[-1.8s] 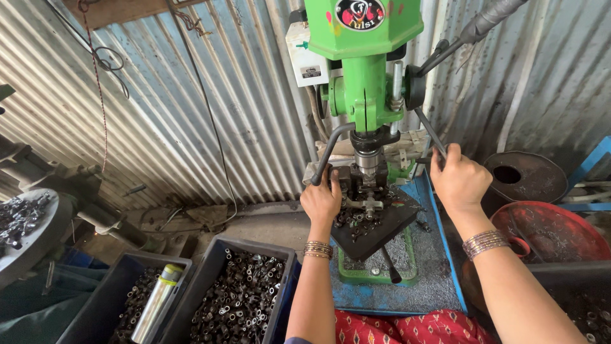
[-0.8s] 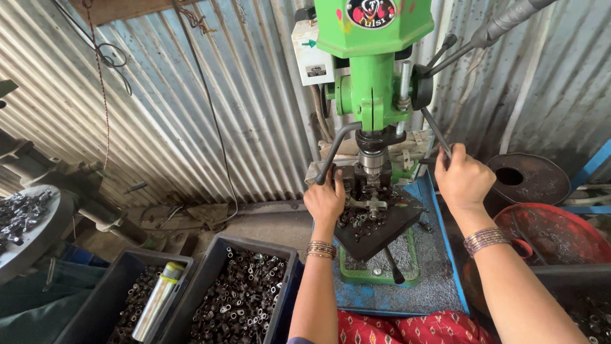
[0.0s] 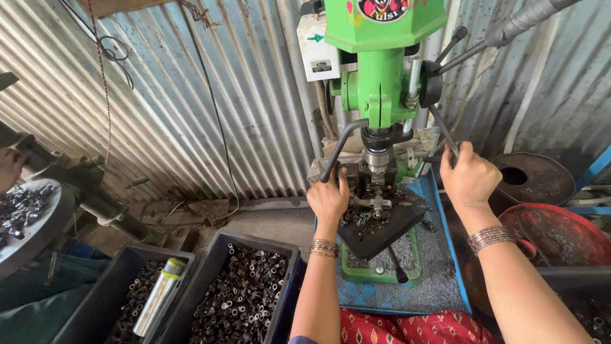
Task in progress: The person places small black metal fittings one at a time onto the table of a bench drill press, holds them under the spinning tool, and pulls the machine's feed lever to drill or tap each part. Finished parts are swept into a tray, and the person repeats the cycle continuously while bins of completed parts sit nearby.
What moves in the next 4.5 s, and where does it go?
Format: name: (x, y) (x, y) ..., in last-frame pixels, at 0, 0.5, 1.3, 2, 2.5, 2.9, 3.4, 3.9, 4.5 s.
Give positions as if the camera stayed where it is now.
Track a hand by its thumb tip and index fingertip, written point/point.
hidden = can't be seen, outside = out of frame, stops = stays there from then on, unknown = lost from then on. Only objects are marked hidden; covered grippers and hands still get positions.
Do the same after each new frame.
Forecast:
metal swing clamp arm: (369, 203) (371, 202) (370, 203) (361, 209) (338, 206) stops
small black metal fitting: hidden hidden hidden hidden (375, 196) (384, 204) hidden hidden hidden
small black metal fitting: hidden hidden hidden hidden hidden hidden hidden (352, 231) (354, 253)
left hand: (343, 169)/(335, 163) (344, 169)/(336, 164) (344, 170)/(335, 164) (339, 184)/(324, 182) (354, 188)/(368, 178) (371, 198)/(394, 192) (379, 246)/(365, 236) (361, 225)/(343, 222) (369, 247)/(362, 241)
right hand: (448, 145)/(462, 152) (451, 146)/(463, 154) (453, 146)/(460, 146) (472, 157)/(480, 147) (474, 54)/(499, 34) (479, 39)/(504, 15) (479, 33)/(504, 19) (478, 31)/(506, 22) (477, 28)/(501, 23)

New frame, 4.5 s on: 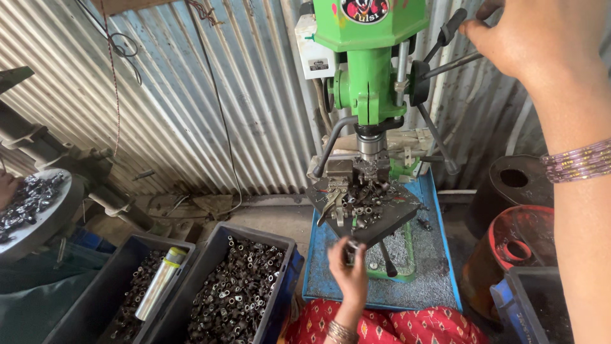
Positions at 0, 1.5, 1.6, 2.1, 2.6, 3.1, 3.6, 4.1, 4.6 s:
metal swing clamp arm: (334, 203) (344, 204) (356, 205) (362, 198) stops
left hand: (365, 244)/(358, 238) (328, 185)/(322, 177) (324, 170)/(312, 162) (334, 160)/(326, 178) (332, 162)/(326, 178) (330, 165)/(324, 177) (330, 165)/(324, 172) (330, 165)/(325, 178) (331, 166)/(325, 179)
right hand: (470, 29)/(493, 25) (466, 33)/(490, 24) (463, 35)/(487, 24) (452, 136)/(478, 125) (436, 162)/(455, 148) (438, 157)/(452, 147) (439, 155)/(451, 146) (441, 153)/(452, 146) (444, 153)/(453, 145)

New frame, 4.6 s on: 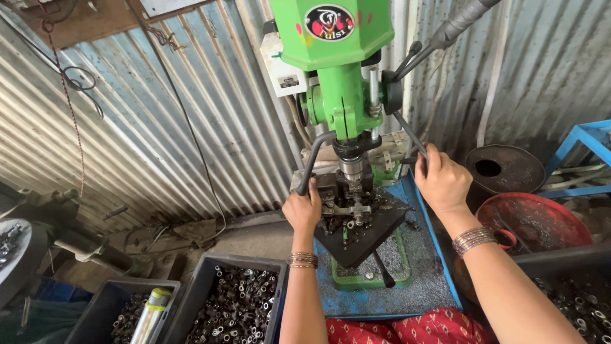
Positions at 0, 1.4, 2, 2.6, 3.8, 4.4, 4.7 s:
metal swing clamp arm: (347, 209) (349, 211) (350, 211) (351, 210) (324, 217) stops
small black metal fitting: hidden hidden hidden hidden hidden (358, 196) (381, 205)
left hand: (314, 179)/(309, 193) (317, 179)/(311, 198) (317, 179)/(312, 198) (318, 179)/(312, 197) (320, 206)/(302, 202) (346, 196)/(342, 190) (391, 209)/(383, 198)
right hand: (422, 154)/(429, 146) (426, 152)/(432, 143) (426, 151)/(432, 143) (424, 149)/(430, 137) (442, 106)/(466, 91) (432, 33)/(466, 14) (434, 37)/(462, 23)

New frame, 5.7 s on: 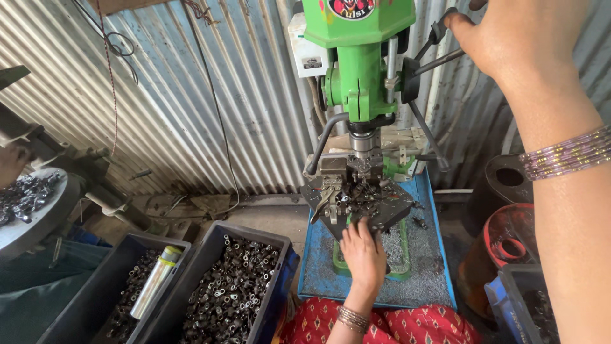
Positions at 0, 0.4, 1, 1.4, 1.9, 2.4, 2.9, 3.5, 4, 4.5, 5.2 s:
three-spoke drill press feed lever: (412, 79) (413, 80) (413, 80) (415, 81) (418, 82) (419, 82) (420, 82) (421, 83) (422, 82) stops
metal swing clamp arm: (327, 200) (327, 200) (327, 201) (354, 197) (357, 197) stops
small black metal fitting: (367, 225) (362, 188) hidden hidden hidden hidden hidden hidden hidden hidden hidden
left hand: (377, 232)/(366, 219) (358, 182)/(358, 178) (351, 193)/(345, 179) (334, 166)/(321, 152) (338, 164)/(326, 155) (336, 165)/(326, 158) (336, 166)/(326, 158) (335, 165)/(326, 158) stops
right hand: (461, 23)/(492, 10) (459, 21)/(487, 16) (463, 25)/(485, 20) (457, 38)/(484, 29) (441, 157)/(462, 141) (440, 157)/(452, 145) (442, 155)/(452, 143) stops

